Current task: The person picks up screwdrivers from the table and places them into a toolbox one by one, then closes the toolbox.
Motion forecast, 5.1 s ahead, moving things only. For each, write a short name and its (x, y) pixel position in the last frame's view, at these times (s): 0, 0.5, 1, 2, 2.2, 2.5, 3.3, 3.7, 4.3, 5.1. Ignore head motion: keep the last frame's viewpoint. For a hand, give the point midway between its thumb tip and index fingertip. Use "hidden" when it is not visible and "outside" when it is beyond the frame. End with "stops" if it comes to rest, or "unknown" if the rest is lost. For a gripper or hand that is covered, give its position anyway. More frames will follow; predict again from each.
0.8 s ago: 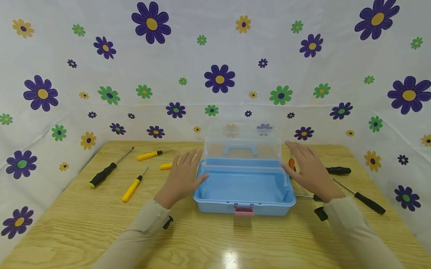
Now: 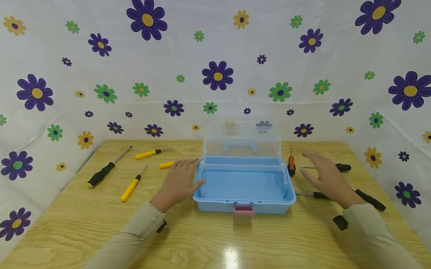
black-handled screwdriver: (318, 195) (318, 195) (318, 195) (318, 195) (318, 195) (318, 195) (318, 195) (318, 195) (318, 190) (320, 180)
left hand: (197, 168) (196, 169) (198, 171) (199, 178) stops
right hand: (289, 160) (293, 167) (300, 175) (307, 189) (306, 189) (308, 191) (312, 195) (313, 195) (313, 191) (316, 180)

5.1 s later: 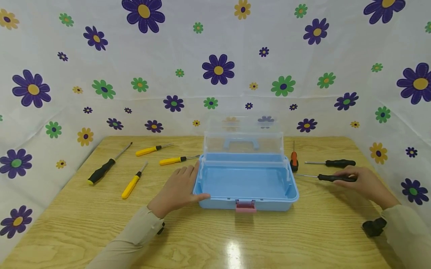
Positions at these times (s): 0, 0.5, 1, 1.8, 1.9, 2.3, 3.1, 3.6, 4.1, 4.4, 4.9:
black-handled screwdriver: (323, 177) (326, 173) (330, 168) (327, 156) (326, 154) (319, 150) (298, 146) (281, 148) (269, 146) (261, 148) (252, 153)
right hand: (319, 177) (321, 173) (326, 168) (324, 156) (323, 155) (315, 151) (295, 148) (279, 149) (267, 146) (260, 148) (251, 151)

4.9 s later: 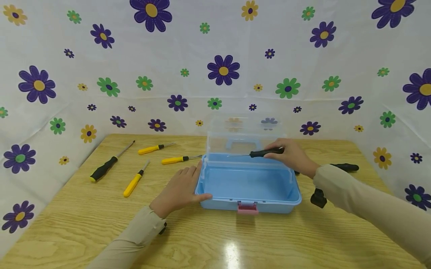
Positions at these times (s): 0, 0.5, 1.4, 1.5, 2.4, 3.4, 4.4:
right hand: (255, 153) (251, 154) (259, 157) (259, 157) (260, 160) (259, 153) (308, 140)

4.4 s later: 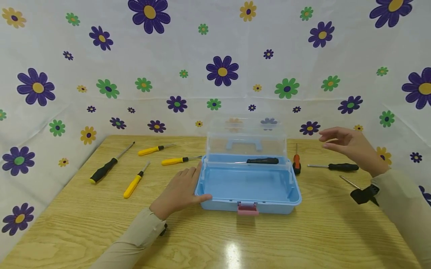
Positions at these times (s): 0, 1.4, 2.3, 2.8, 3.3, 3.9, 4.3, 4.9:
black-handled screwdriver: (333, 167) (333, 167) (333, 167) (333, 166) (333, 166) (331, 163) (332, 161) (337, 155)
right hand: (307, 140) (327, 152) (329, 159) (328, 163) (327, 166) (325, 166) (326, 163) (330, 156)

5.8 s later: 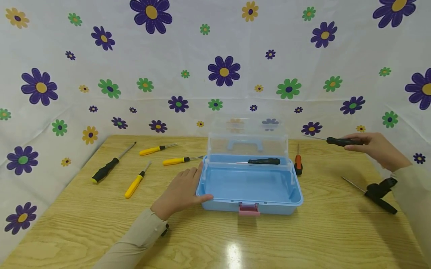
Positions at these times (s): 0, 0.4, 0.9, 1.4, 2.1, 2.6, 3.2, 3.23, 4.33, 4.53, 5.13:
black-handled screwdriver: (332, 140) (321, 136) (304, 136) (278, 139) (249, 150) (241, 152) (239, 154) (238, 155) (236, 159) stops
right hand: (327, 142) (318, 138) (302, 137) (277, 140) (249, 149) (241, 149) (239, 152) (239, 152) (241, 152) (241, 152) (249, 146)

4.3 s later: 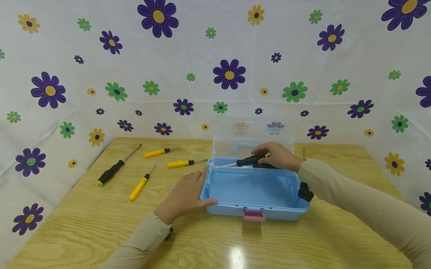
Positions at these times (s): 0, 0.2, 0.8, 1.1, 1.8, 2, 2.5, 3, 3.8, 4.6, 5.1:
right hand: (246, 156) (246, 155) (254, 149) (265, 145) (306, 145) (320, 147) (348, 158) (361, 174) (369, 189) unknown

